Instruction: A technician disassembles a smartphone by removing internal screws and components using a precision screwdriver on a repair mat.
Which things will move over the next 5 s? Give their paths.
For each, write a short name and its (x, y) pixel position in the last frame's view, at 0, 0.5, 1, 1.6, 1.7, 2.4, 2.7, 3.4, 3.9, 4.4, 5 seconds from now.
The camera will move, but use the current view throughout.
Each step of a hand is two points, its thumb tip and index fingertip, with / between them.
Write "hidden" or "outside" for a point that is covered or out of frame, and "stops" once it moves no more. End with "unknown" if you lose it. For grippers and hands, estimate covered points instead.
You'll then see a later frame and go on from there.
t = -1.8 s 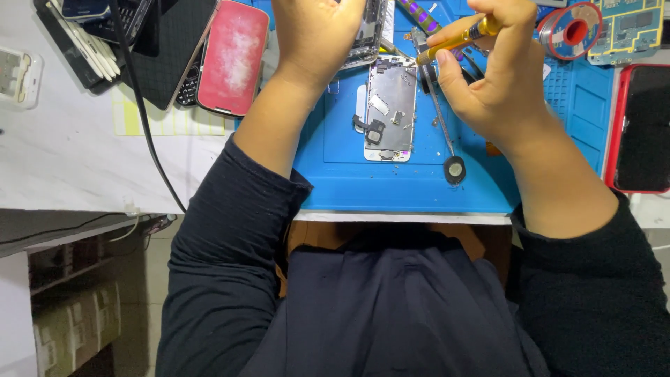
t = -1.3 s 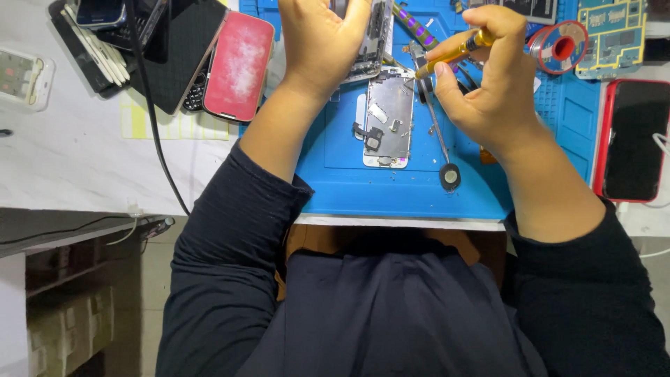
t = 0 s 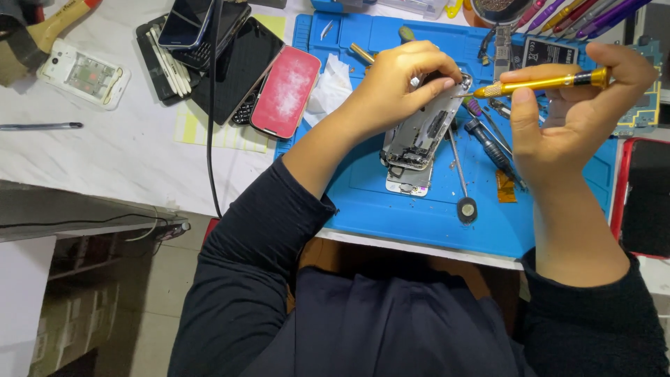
gold precision screwdriver: (540, 84) (549, 80) (553, 82) (549, 83) (550, 84) (554, 80) (558, 80) (556, 83) (559, 84) stops
left hand: (450, 81)/(455, 85) (462, 94)/(458, 88) (456, 94)/(456, 89) (460, 84)/(458, 85) (459, 84)/(459, 85) (453, 92)/(457, 84) (453, 92)/(461, 85) (458, 93)/(462, 89) (461, 91)/(459, 92) stops
right hand: (526, 88)/(579, 55) (531, 81)/(588, 54) (535, 80)/(588, 61) (532, 84)/(591, 59) (532, 83)/(591, 58) (532, 83)/(594, 57) (537, 83)/(596, 57) (539, 84)/(601, 61) (544, 84)/(609, 60) (542, 84)/(604, 63) (546, 86)/(610, 64)

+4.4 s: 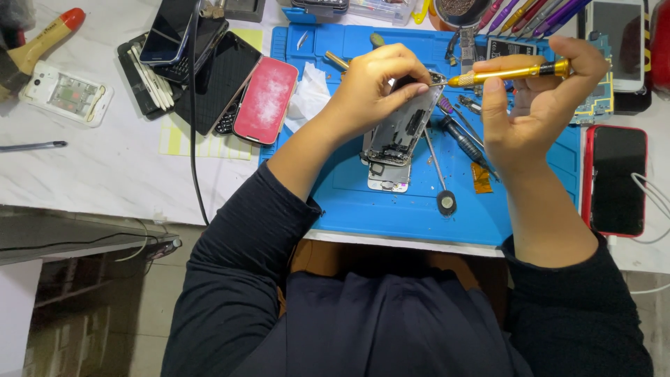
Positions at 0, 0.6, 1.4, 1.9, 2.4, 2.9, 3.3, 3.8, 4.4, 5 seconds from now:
right hand: (494, 76)/(542, 52) (497, 77)/(547, 53) (506, 76)/(557, 52) (501, 85)/(552, 53) (499, 86)/(541, 63) (498, 87)/(540, 64) (492, 90)/(536, 65) (495, 90)/(543, 63) (495, 89)/(541, 63) (490, 86)/(535, 59)

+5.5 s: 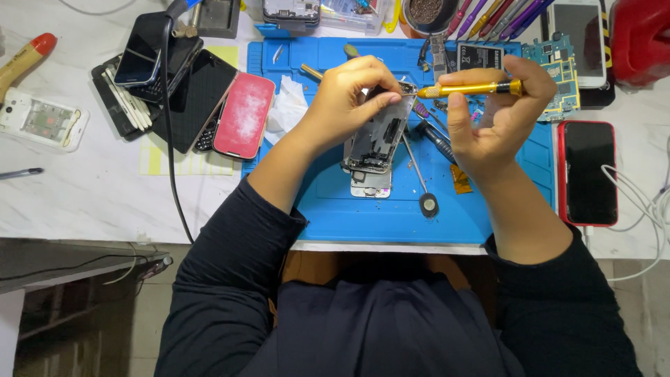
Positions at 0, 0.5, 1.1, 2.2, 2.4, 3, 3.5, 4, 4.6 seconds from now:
gold precision screwdriver: (470, 89) (466, 91) (470, 91) (489, 84) (486, 84) (431, 111) (438, 118) (472, 84) (469, 81)
silver phone rear housing: (378, 128) (380, 128) (380, 127) (382, 126) (381, 121) (380, 116) (384, 101) (413, 96) (420, 94)
left hand: (399, 95)/(397, 98) (399, 93)/(398, 98) (401, 94)/(397, 98) (402, 95)/(392, 99) (398, 89)/(387, 93) (380, 88)/(388, 85) (379, 76)/(391, 75) (411, 112)/(422, 105) (404, 103)/(418, 93)
right hand: (457, 92)/(497, 69) (456, 96)/(491, 70) (461, 96)/(500, 68) (477, 88)/(526, 60) (472, 86)/(518, 62) (424, 118)/(447, 83) (427, 123)/(452, 90) (446, 93)/(487, 72) (446, 88)/(495, 49)

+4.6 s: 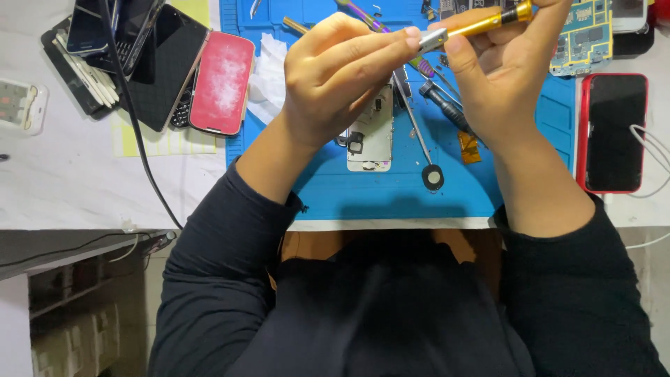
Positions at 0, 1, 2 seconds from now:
gold precision screwdriver: (482, 26) (365, 109) (426, 70)
silver phone rear housing: (419, 46) (329, 23) (376, 103)
left hand: (400, 59)/(417, 45) outside (403, 50)/(408, 45)
right hand: (452, 36)/outside (371, 114)/(367, 109) (412, 63)/(417, 41)

